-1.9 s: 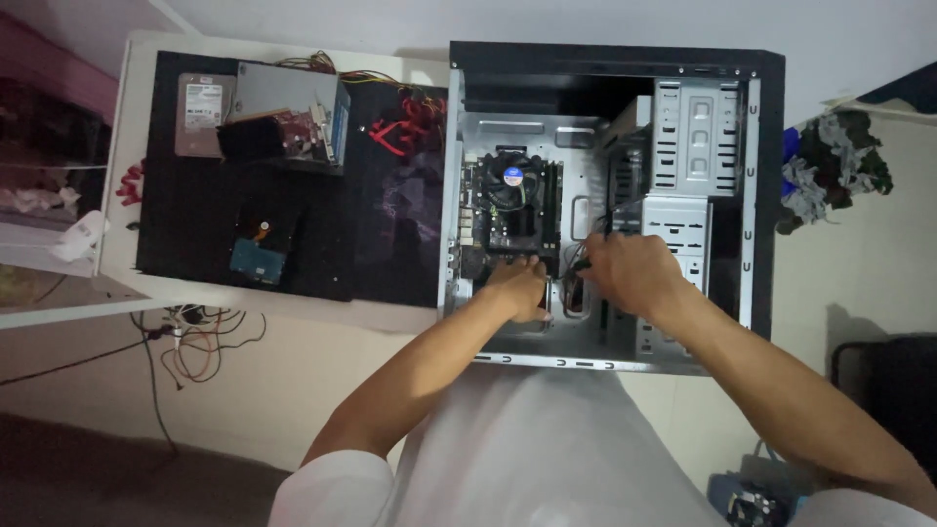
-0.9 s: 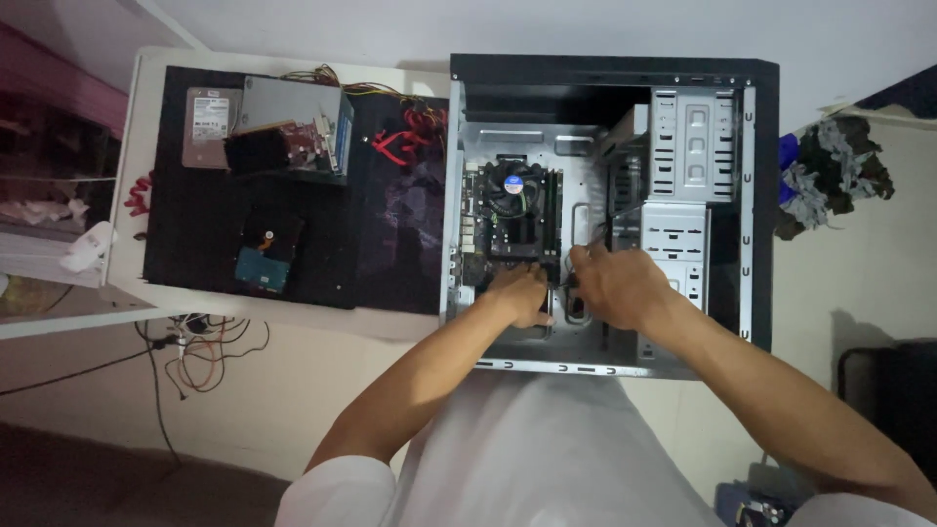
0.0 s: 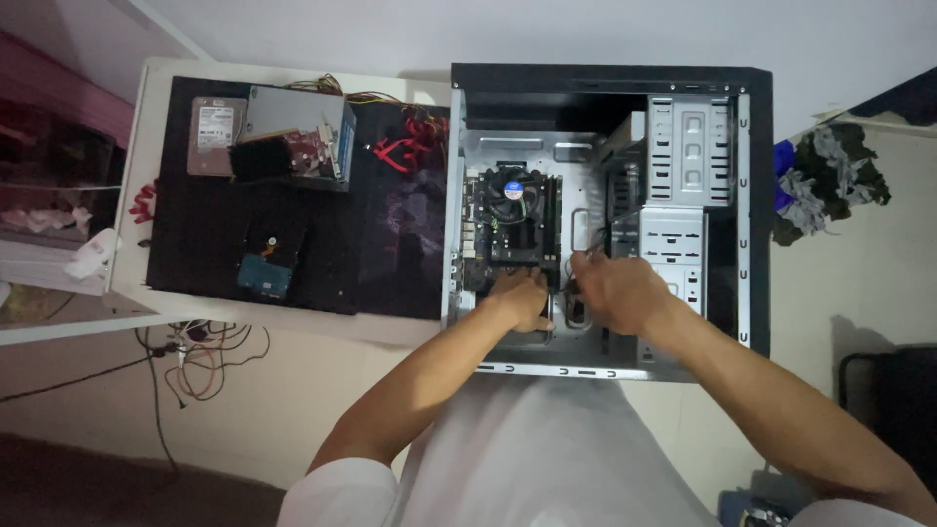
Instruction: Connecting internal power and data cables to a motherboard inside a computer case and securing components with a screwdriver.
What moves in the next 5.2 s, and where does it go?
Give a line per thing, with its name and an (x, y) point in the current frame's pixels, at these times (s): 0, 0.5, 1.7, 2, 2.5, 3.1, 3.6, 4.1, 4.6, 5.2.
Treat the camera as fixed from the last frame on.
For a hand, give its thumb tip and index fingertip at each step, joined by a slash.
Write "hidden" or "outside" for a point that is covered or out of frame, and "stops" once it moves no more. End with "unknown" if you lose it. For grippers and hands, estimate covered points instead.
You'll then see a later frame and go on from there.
left hand: (552, 325)/(543, 280) (547, 324)/(542, 279) (551, 319)/(541, 284) (550, 315)/(539, 290) (549, 317)/(541, 290) (554, 314)/(540, 294) (556, 317)/(543, 291) (499, 284)/(504, 262) (318, 281)/(311, 280) (431, 327)/(378, 308)
right hand: (583, 297)/(592, 282) (592, 280)/(594, 275) (598, 288)/(603, 301) (596, 286)/(601, 299) (585, 282)/(593, 298) (593, 296)/(602, 312) (584, 295)/(595, 306) (603, 301)/(599, 295) (593, 301)/(599, 301) (603, 304)/(607, 323)

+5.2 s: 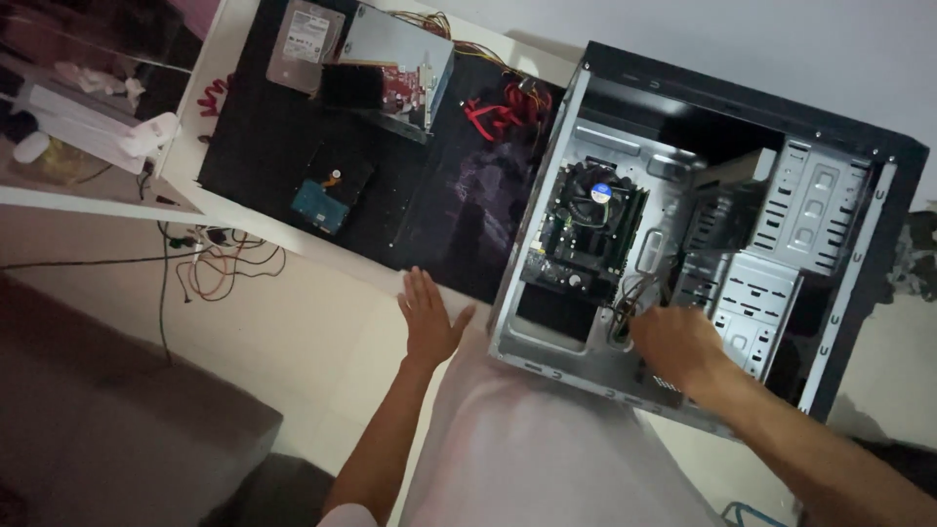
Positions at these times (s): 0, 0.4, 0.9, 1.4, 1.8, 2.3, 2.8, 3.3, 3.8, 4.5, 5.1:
black-handled screwdriver: (630, 321) (630, 317) (630, 314) (630, 316) (633, 315) (635, 310) (634, 311) (635, 309) (636, 314) (641, 320) (675, 312)
left hand: (474, 307)/(426, 273) (483, 323)/(429, 273) (484, 323)/(433, 275) (482, 322)/(433, 273) (483, 321)/(433, 273) (484, 321)/(433, 273) (484, 321)/(432, 272) (485, 322)/(433, 272) (484, 324)/(433, 272) (486, 324)/(433, 273) (383, 247)/(373, 239)
right hand: (663, 337)/(662, 358) (663, 341)/(662, 356) (658, 330)/(663, 350) (657, 329)/(662, 348) (655, 331)/(663, 348) (654, 328)/(658, 345) (656, 331)/(661, 345) (655, 320)/(657, 338) (658, 332)/(662, 344) (663, 341)/(670, 358) (681, 344)/(684, 326)

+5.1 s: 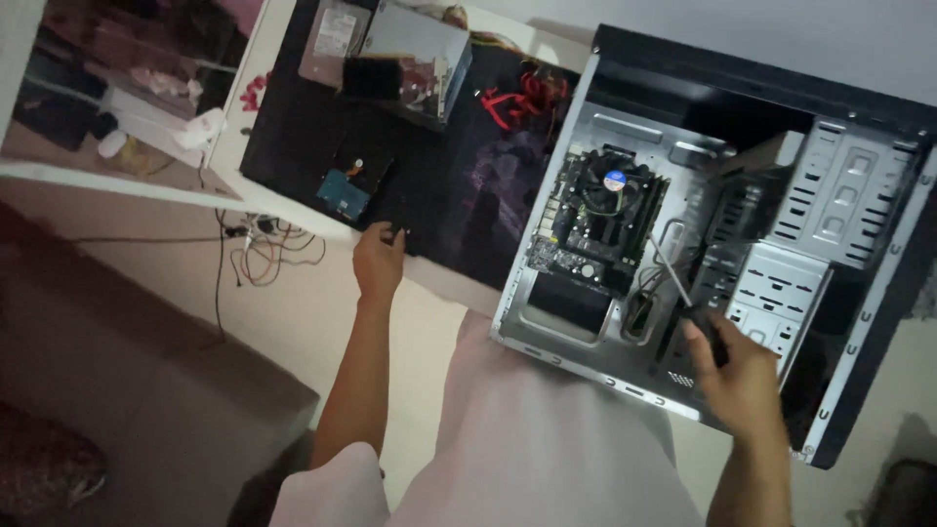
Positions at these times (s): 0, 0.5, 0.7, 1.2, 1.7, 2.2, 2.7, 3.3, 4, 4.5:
black-handled screwdriver: (687, 300) (700, 303) (706, 304) (706, 304) (705, 303) (705, 303) (634, 349) (620, 356) (608, 357) (606, 357)
small metal screw: hidden hidden hidden (400, 212) (529, 242) (579, 240) (599, 290) (550, 287) (547, 299) (544, 301)
left hand: (401, 232)/(392, 224) (409, 217)/(405, 209) (411, 215)/(408, 208) (403, 208)/(398, 210) (531, 254)/(516, 240) (574, 246)/(573, 238) (601, 298)/(597, 291) (544, 293)/(547, 285) (541, 297)/(546, 298) (539, 298)/(541, 298)
right hand: (689, 332)/(698, 315) (699, 337)/(710, 321) (704, 336)/(711, 323) (702, 331)/(707, 326) (701, 332)/(709, 321) (703, 330)/(712, 317) (639, 375)/(641, 352) (627, 379)/(623, 369) (617, 378)/(610, 371) (614, 379)/(608, 360)

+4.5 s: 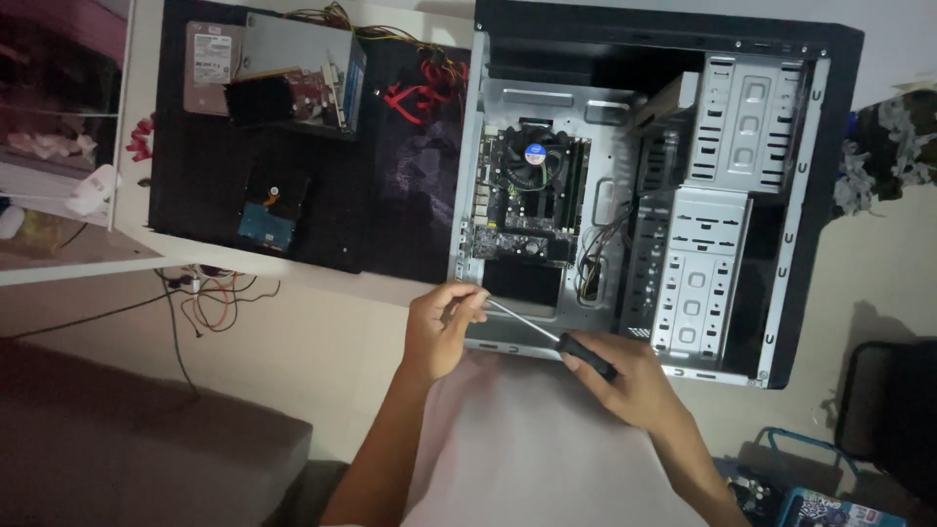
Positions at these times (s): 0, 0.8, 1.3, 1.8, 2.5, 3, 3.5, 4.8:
black-handled screwdriver: (558, 340) (560, 336) (559, 331) (554, 328) (551, 327) (554, 325) (557, 323) (566, 294)
small metal screw: (486, 297) (491, 291) (488, 285) (482, 281) (480, 282) (484, 278) (490, 279) (487, 267)
left hand: (480, 296)/(483, 295) (489, 282)/(500, 284) (485, 280)/(495, 278) (478, 276)/(490, 277) (473, 277)/(486, 276) (479, 275)/(492, 272) (485, 275)/(498, 273) (476, 269)/(493, 257)
right hand: (569, 359)/(560, 342) (572, 357)/(566, 337) (569, 354)/(562, 340) (566, 352)/(560, 331) (562, 349)/(555, 330) (566, 347)/(558, 327) (571, 343)/(575, 337) (617, 307)/(598, 296)

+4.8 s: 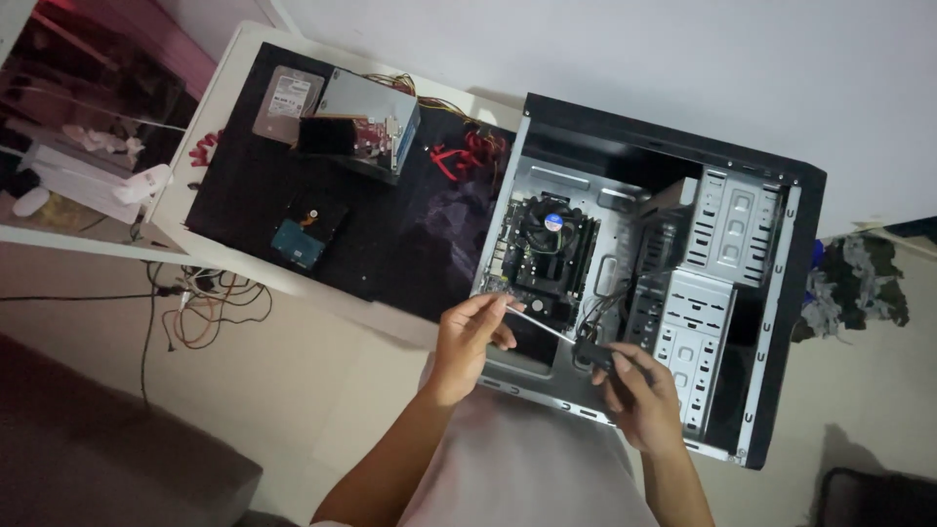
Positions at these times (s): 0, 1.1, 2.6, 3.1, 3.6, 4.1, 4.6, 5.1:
black-handled screwdriver: (572, 343) (623, 319) (522, 303) (517, 302) (500, 301) (492, 297) stops
left hand: (500, 303)/(514, 297) (470, 294)/(466, 275) (458, 285)/(478, 279) (457, 289)/(481, 283) (460, 284)/(483, 279) (462, 284)/(482, 278) (481, 287)/(478, 285) (477, 283)/(480, 281)
right hand: (618, 360)/(601, 349) (640, 328)/(643, 318) (514, 311)/(532, 309) (511, 315)/(527, 308) (503, 318)/(508, 296) (500, 314)/(505, 295) stops

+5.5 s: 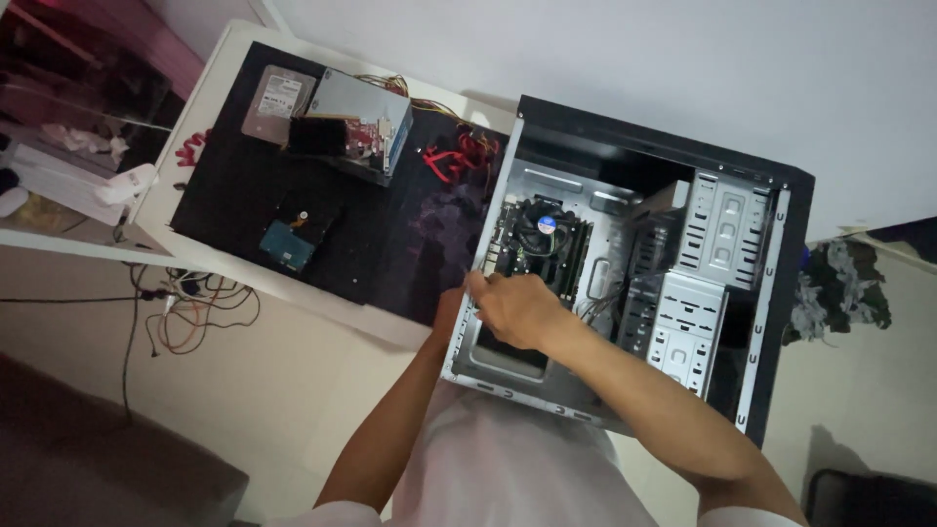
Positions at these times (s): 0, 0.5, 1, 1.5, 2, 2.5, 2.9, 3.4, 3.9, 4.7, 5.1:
left hand: (476, 276)/(478, 283) (470, 269)/(482, 286) (469, 281)/(481, 290) (476, 283)/(481, 287) (478, 288)/(487, 300) (478, 298)/(479, 313) (478, 296)/(474, 315) stops
right hand: (480, 316)/(489, 304) (485, 313)/(487, 297) (495, 317)/(497, 297) (488, 313)/(497, 300) (492, 309)/(494, 294) (496, 310)/(499, 292) (497, 308)/(500, 288) (504, 314)/(504, 296) (495, 313)/(506, 297) (496, 319)/(497, 298) (503, 312)/(501, 292)

